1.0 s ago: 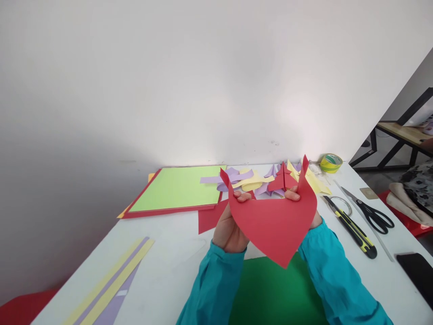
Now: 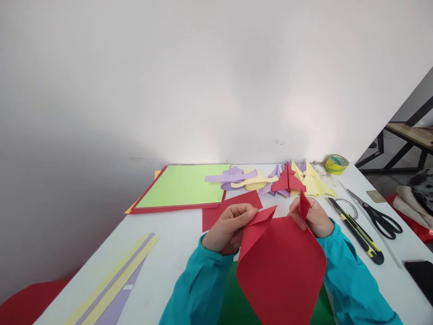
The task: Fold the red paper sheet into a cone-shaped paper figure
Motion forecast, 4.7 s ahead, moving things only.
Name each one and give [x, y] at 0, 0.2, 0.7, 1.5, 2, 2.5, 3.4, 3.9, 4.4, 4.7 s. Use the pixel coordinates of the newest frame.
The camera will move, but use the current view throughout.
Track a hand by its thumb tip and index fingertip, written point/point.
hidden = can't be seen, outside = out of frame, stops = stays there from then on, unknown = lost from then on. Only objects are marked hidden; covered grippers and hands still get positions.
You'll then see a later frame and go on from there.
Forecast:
red folded paper sheet: [282, 264] [278, 263] [271, 260] [274, 268] [270, 248] [270, 250] [269, 205] [268, 233] [275, 273] [270, 271]
left hand: [257, 210]/[249, 226] [260, 216]/[250, 230] [257, 217]/[250, 233] [274, 231]/[249, 246] [267, 222]/[254, 241] [255, 212]/[251, 227] [215, 191]/[215, 195] [222, 193]/[222, 199] [265, 222]/[255, 236] [272, 223]/[263, 237]
right hand: [298, 203]/[294, 213] [294, 205]/[297, 220] [285, 210]/[289, 221] [272, 237]/[280, 235] [274, 221]/[281, 229] [292, 222]/[285, 226] [308, 189]/[302, 192] [305, 186]/[300, 198] [276, 227]/[288, 234] [272, 241]/[278, 242]

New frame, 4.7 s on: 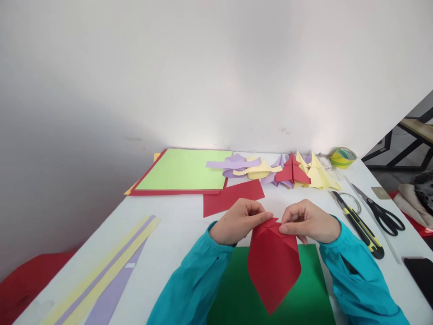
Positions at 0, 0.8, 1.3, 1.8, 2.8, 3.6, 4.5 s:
red folded paper sheet: [274, 262] [273, 257] [273, 260] [278, 256] [287, 251] [303, 252] [288, 250]
left hand: [278, 214]/[266, 227] [275, 215]/[273, 231] [273, 216]/[272, 233] [274, 218]/[272, 237] [275, 215]/[271, 226] [280, 218]/[271, 232] [278, 225]/[276, 225]
right hand: [277, 232]/[282, 232] [275, 236]/[278, 229] [274, 235]/[276, 225] [278, 222]/[277, 219] [283, 211]/[284, 213] [290, 202]/[282, 199] [285, 209]/[283, 207]

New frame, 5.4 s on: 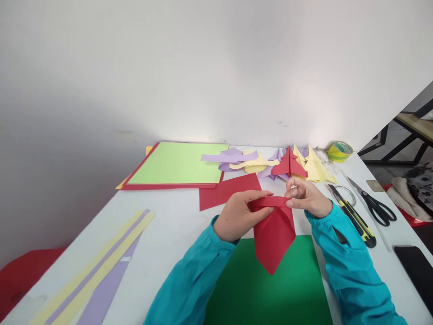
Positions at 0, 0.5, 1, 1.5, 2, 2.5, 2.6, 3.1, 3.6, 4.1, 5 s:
red folded paper sheet: [273, 231] [272, 231] [276, 227] [281, 241] [288, 241] [296, 235] [292, 219] [258, 168] [274, 167] [277, 169] [273, 167]
left hand: [273, 207]/[273, 194] [268, 210]/[272, 196] [274, 205]/[271, 216] [278, 220]/[275, 229] [285, 221]/[261, 233] [294, 231]/[270, 239] [287, 217]/[269, 228] [256, 177]/[262, 184] [264, 183]/[272, 189] [261, 191]/[268, 178] [268, 189]/[277, 184]
right hand: [287, 205]/[288, 193] [281, 213]/[281, 194] [281, 212]/[278, 198] [284, 217]/[277, 201] [284, 213]/[279, 191] [282, 202]/[280, 192] [295, 184]/[292, 177] [275, 186]/[271, 196] [276, 183]/[270, 193] [282, 181]/[276, 176] [274, 192]/[276, 178]

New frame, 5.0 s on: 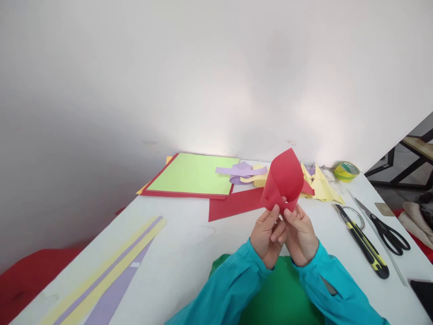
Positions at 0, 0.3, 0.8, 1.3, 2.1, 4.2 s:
red folded paper sheet: [283, 183] [291, 182] [287, 183] [286, 187] [287, 183] [340, 246]
left hand: [279, 204]/[286, 200] [272, 200]/[281, 204] [264, 198]/[272, 197] [266, 200]/[268, 205] [281, 208]/[277, 210] [287, 236]/[287, 238]
right hand: [284, 207]/[285, 195] [286, 206]/[291, 194] [288, 205]/[292, 193] [285, 206]/[289, 191] [289, 205]/[295, 189] [308, 197]/[295, 202]

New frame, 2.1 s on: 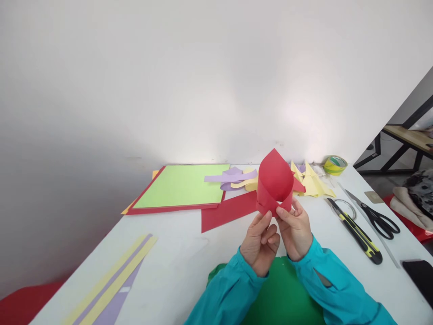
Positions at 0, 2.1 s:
red folded paper sheet: [275, 184] [326, 240]
left hand: [270, 210]/[267, 212] [274, 238]/[276, 240]
right hand: [277, 206]/[283, 189] [293, 196]/[282, 202]

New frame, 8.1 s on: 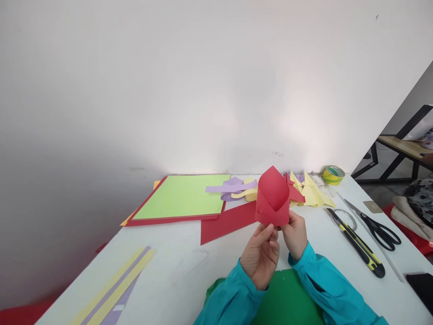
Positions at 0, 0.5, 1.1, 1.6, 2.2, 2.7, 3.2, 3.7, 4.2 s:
red folded paper sheet: [273, 198] [282, 194] [275, 202] [273, 205] [268, 208] [272, 209] [273, 204] [274, 205] [277, 206]
left hand: [271, 226]/[268, 220] [270, 219]/[262, 227] [262, 222]/[262, 235] [267, 224]/[266, 234] [269, 224]/[268, 240] [266, 224]/[268, 244] [268, 224]/[268, 240] [266, 222]/[269, 243] [271, 222]/[271, 242]
right hand: [275, 219]/[273, 215] [282, 207]/[281, 211] [273, 223]/[270, 226] [273, 227]/[272, 238] [273, 224]/[274, 247] [277, 229]/[278, 247] [282, 220]/[281, 237] [278, 223]/[277, 240] [277, 226]/[278, 241]

